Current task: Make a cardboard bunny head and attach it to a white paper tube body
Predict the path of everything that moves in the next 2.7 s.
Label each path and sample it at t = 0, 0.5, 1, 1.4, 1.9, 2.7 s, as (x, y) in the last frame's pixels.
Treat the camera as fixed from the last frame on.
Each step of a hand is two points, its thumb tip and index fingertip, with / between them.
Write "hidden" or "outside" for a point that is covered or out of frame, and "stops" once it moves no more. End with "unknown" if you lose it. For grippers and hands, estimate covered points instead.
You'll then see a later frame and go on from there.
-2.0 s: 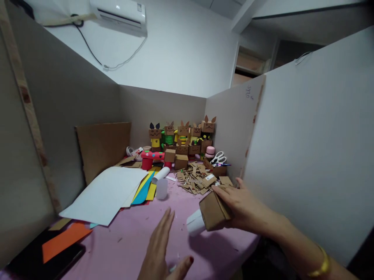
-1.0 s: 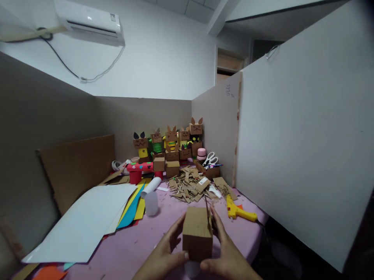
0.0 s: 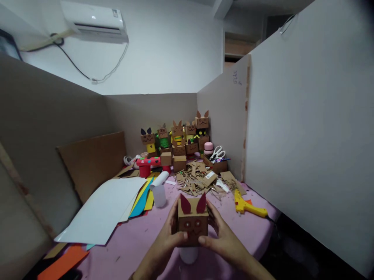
cardboard bunny head with white tube body: (192, 226) (189, 220) (191, 221) (194, 217) (206, 214) (216, 210)
left hand: (189, 232)/(182, 196) (185, 232)/(172, 199) (185, 240)/(175, 204) (195, 233)/(180, 210) (179, 239)/(175, 225) (190, 261)/(191, 239)
right hand: (199, 242)/(204, 199) (195, 239)/(198, 199) (194, 229)/(198, 200) (188, 232)/(208, 197) (210, 215)/(219, 195) (225, 211)/(225, 194)

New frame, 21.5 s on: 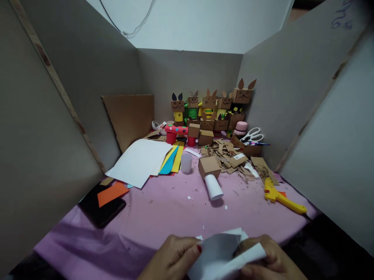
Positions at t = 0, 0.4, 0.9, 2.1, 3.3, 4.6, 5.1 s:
rolled glossy white paper sheet: (223, 256) (207, 246) (193, 240) (188, 226) (190, 213) (190, 225) (190, 226)
left hand: (201, 240)/(198, 274) (195, 234)/(199, 228) (180, 213)/(182, 217) (178, 248)/(180, 256) (180, 220)/(182, 215) (177, 230)/(178, 225) (178, 229)/(177, 224)

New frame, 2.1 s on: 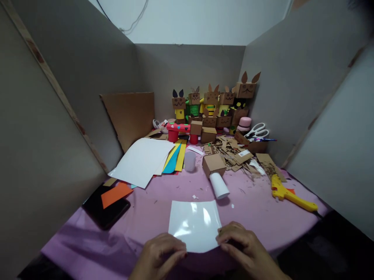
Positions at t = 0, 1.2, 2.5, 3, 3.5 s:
rolled glossy white paper sheet: (195, 226) (196, 211) (197, 224) (197, 225) (212, 219)
left hand: (185, 249)/(188, 256) (187, 219)/(188, 214) (184, 230)/(184, 224) (185, 229)/(184, 224) (184, 217)/(187, 207)
right hand: (223, 244)/(218, 248) (207, 209)/(203, 212) (215, 219)/(213, 218) (218, 223)/(214, 225) (230, 217)/(230, 217)

